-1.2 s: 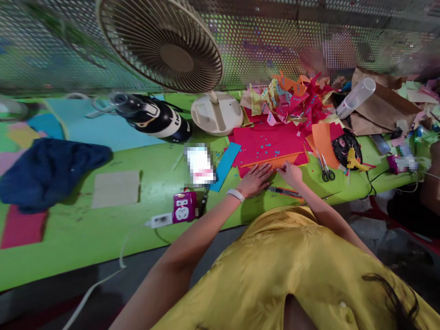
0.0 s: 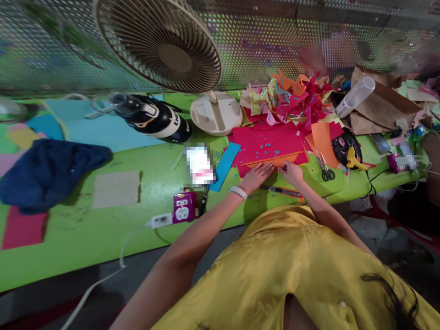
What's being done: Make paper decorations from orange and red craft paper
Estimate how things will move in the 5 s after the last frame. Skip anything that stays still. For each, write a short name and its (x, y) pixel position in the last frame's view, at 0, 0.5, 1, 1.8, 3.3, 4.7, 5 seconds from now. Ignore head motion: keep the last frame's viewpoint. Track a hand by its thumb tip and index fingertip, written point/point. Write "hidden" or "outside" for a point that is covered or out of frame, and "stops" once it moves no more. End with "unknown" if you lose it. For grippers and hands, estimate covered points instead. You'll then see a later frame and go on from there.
left hand: (262, 176)/(276, 169) (266, 177)/(274, 168) (269, 178)/(276, 168) (271, 179)/(276, 168) unknown
right hand: (279, 168)/(283, 169) (280, 168)/(283, 169) (280, 168)/(276, 162) (280, 168)/(276, 161) (279, 169)/(276, 163) (275, 170)/(279, 171) (276, 170)/(279, 171)

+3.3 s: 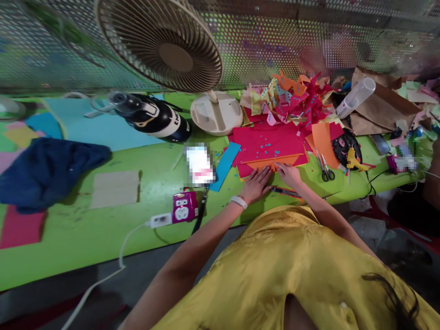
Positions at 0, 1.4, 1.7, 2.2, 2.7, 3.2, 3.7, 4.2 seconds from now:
right hand: (279, 169)/(276, 163) (275, 170)/(279, 172) (276, 171)/(279, 171) (276, 171)/(279, 169) (277, 171)/(279, 169) (276, 171)/(278, 170) (276, 171)/(279, 171) (282, 173)/(278, 164)

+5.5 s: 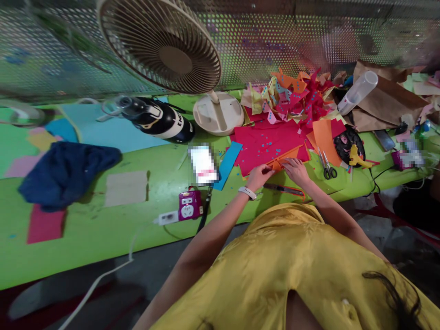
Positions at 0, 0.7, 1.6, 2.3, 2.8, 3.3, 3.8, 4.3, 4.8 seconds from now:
folded orange paper triangle: (278, 161) (281, 159) (282, 159) (285, 158) (286, 157) stops
left hand: (275, 171)/(273, 171) (275, 170)/(278, 163) (276, 170)/(280, 164) (276, 169)/(281, 163) (277, 169)/(281, 160) (287, 172)/(285, 160) stops
right hand: (285, 168)/(280, 165) (286, 167)/(281, 165) (287, 168)/(282, 166) (290, 157)/(289, 159) (292, 156)/(291, 158) (292, 159)/(290, 160) (291, 161)/(291, 161) stops

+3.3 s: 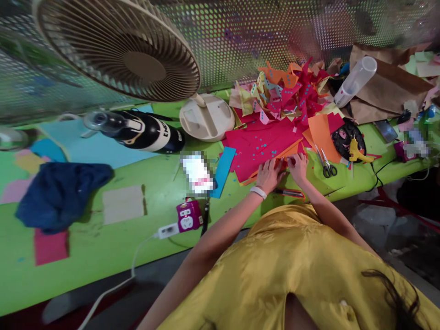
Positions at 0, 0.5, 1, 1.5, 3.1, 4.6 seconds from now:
left hand: (286, 173)/(282, 160) (286, 173)/(282, 160) (286, 172)/(283, 159) (285, 171)/(282, 162) (285, 170)/(284, 159) (280, 159)/(274, 159)

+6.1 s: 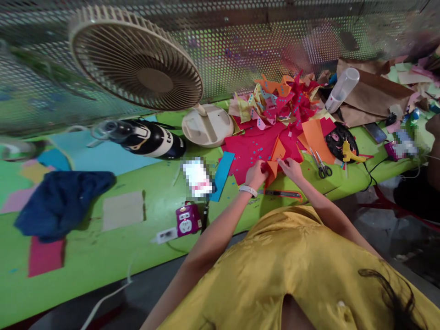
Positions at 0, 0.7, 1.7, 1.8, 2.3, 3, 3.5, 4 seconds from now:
left hand: (268, 171)/(266, 163) (275, 175)/(275, 169) (274, 176)/(276, 168) (274, 176)/(275, 168) (275, 175)/(277, 163) stops
right hand: (278, 159)/(282, 167) (279, 165)/(280, 163) (283, 173)/(277, 170) (283, 173)/(277, 170) (283, 173)/(278, 170) (280, 165)/(283, 174) (283, 167)/(287, 175) (284, 166)/(288, 174)

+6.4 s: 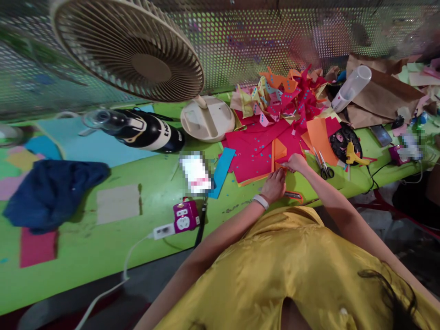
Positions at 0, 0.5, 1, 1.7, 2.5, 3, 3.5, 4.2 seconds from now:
folded orange paper triangle: (278, 156) (278, 155) (278, 155) (278, 154) (278, 163) (250, 165) (268, 168) (269, 172)
left hand: (284, 183)/(287, 171) (284, 184)/(287, 172) (284, 184)/(286, 172) (285, 183)/(287, 170) (280, 185)/(284, 177) (267, 163)/(272, 157) (267, 163)/(271, 161) (273, 166)/(275, 163)
right hand: (282, 165)/(289, 171) (278, 163)/(285, 169) (275, 163)/(284, 169) (274, 161)/(283, 167) (285, 158)/(287, 160) (269, 167)/(271, 170) (288, 178)/(282, 168) (283, 184)/(273, 184)

